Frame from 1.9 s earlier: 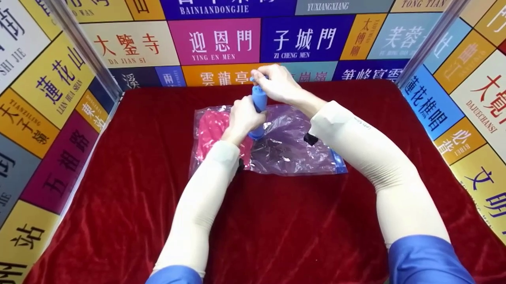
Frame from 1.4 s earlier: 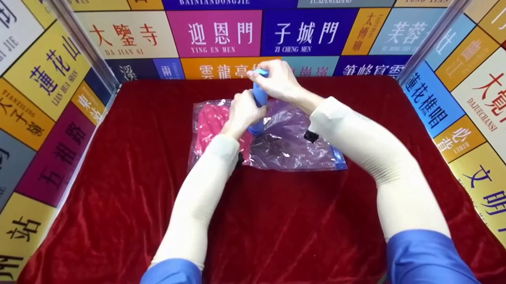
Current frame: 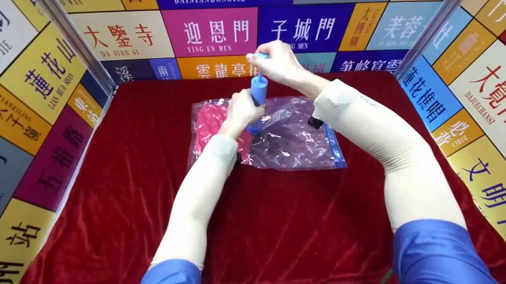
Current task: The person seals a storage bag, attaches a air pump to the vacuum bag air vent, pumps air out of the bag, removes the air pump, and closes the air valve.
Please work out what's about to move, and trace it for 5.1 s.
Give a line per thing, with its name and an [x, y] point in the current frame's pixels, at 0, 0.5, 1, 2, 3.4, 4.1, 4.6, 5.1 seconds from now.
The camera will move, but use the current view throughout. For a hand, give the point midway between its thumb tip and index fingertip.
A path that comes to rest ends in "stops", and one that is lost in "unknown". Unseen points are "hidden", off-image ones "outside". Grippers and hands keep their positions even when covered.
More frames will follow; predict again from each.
left hand: [265, 101] [265, 100] [265, 100] [257, 117] [254, 130] stops
right hand: [257, 60] [256, 71] [256, 71] [259, 90] [260, 96] [260, 88] [262, 91] [261, 85]

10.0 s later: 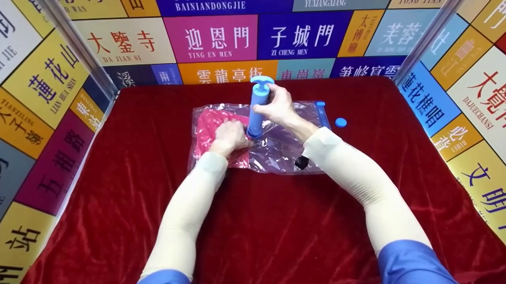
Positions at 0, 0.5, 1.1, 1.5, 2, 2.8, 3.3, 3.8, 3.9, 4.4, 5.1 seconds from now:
blue hand air pump: [258, 107] [257, 107] [257, 107] [258, 106] [256, 106] [256, 106] [258, 107] [258, 104] [258, 103] [269, 97] [288, 92]
right hand: [261, 97] [260, 94] [260, 97] [258, 96] [258, 95] [258, 94] [262, 91] [263, 85] [264, 83] [273, 80] [292, 72]

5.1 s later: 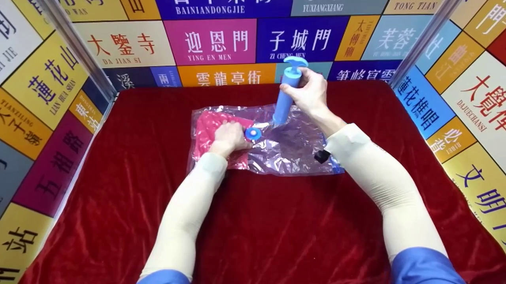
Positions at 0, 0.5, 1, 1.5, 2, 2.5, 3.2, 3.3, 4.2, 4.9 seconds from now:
blue hand air pump: [286, 94] [303, 89] [322, 89] [335, 90] [343, 90] stops
right hand: [291, 75] [307, 74] [328, 74] [343, 73] [349, 72] [351, 74] [350, 79] [350, 80] [342, 109] [340, 122]

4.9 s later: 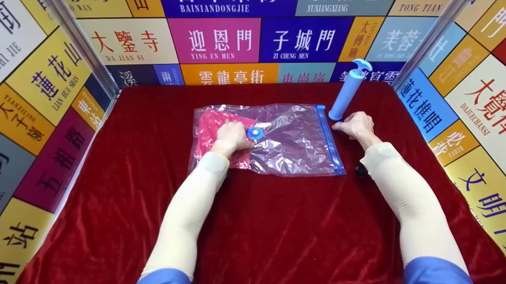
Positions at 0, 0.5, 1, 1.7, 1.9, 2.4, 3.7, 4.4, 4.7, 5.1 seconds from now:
round blue valve cap: [340, 125] [339, 125] [339, 124] [334, 125] [330, 125] [319, 125] [285, 126] [270, 129] [264, 130] [258, 132]
right hand: [342, 123] [342, 124] [342, 124] [337, 125] [334, 125] [323, 124] [289, 123] [272, 126] [268, 126] [262, 128]

